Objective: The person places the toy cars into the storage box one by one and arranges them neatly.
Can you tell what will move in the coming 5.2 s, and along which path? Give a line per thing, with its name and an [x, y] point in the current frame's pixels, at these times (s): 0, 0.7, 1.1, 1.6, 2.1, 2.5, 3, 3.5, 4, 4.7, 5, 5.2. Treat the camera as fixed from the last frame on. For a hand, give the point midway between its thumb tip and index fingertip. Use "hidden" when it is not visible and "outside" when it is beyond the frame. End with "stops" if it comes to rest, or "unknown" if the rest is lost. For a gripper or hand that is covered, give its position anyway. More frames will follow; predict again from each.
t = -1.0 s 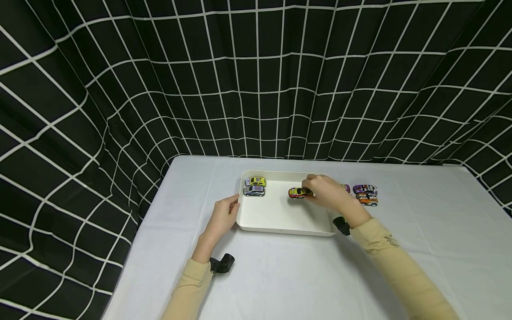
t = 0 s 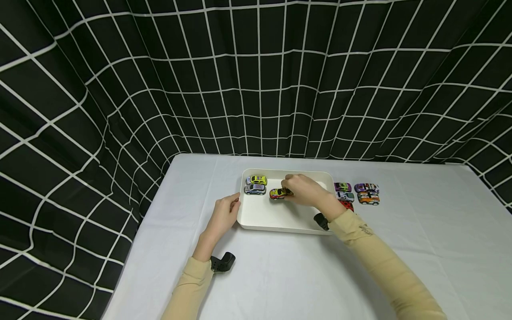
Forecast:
yellow and red toy car: [281, 194] [272, 196] [267, 198] [261, 198] [256, 198] stops
right hand: [291, 196] [281, 198] [275, 199] [269, 199] [264, 200] [263, 199] [262, 199] [266, 195] [293, 190] [338, 186] [355, 191] [363, 193]

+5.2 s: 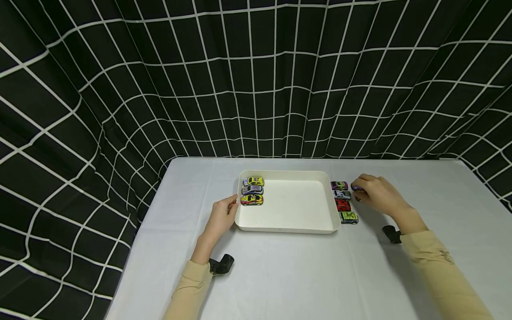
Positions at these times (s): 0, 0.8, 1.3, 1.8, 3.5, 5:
orange and white toy car: hidden [365, 196] [365, 196] [364, 196] [342, 186] [301, 195]
right hand: [359, 191] [375, 195] [374, 195] [373, 196] [351, 187] [309, 197]

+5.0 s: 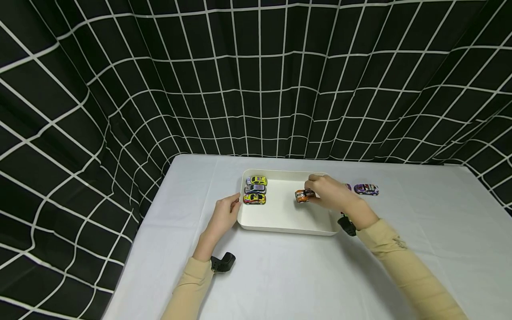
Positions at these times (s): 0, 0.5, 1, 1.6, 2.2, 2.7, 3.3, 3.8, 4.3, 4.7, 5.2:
orange and white toy car: [306, 196] [293, 197] [282, 198] [274, 203] [265, 207] [260, 207] [254, 209] stops
right hand: [313, 198] [301, 200] [291, 201] [282, 204] [273, 208] [267, 209] [261, 212] [259, 211] [257, 211] [257, 210] [268, 197]

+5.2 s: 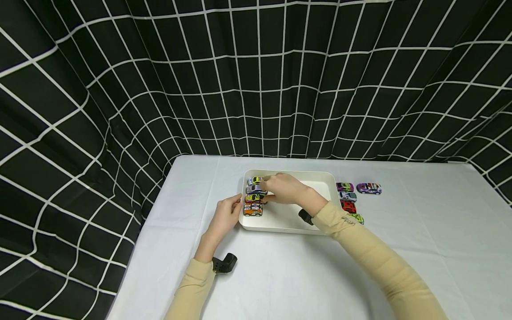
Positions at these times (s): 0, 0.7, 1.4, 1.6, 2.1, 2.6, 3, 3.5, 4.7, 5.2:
right hand: [269, 198] [302, 192] [335, 191] [345, 190] [365, 187] [374, 186] [377, 189] [376, 189] [377, 189] [373, 184]

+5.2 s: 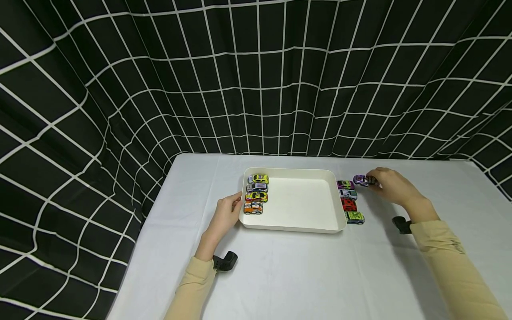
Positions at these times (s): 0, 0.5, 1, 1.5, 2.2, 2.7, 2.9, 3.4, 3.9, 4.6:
purple and white toy car: [365, 180] [351, 178] [331, 183] [316, 189] [296, 202] [283, 209] [277, 211] [268, 216] [262, 217] [257, 217]
right hand: [374, 182] [361, 181] [340, 184] [325, 192] [306, 203] [293, 210] [287, 212] [278, 218] [272, 219] [265, 220]

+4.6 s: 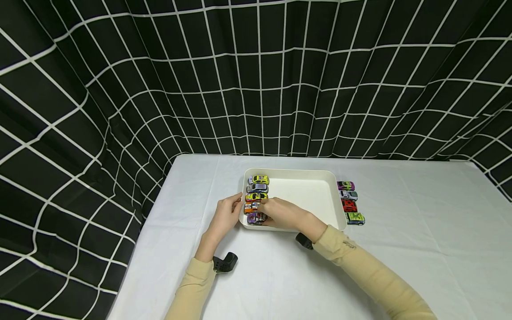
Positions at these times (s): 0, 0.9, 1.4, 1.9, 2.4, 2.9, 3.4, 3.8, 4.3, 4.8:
right hand: [265, 221] [261, 219] [260, 220] [260, 220] [278, 212] [320, 208] [350, 210] [361, 215] [364, 219] [364, 219]

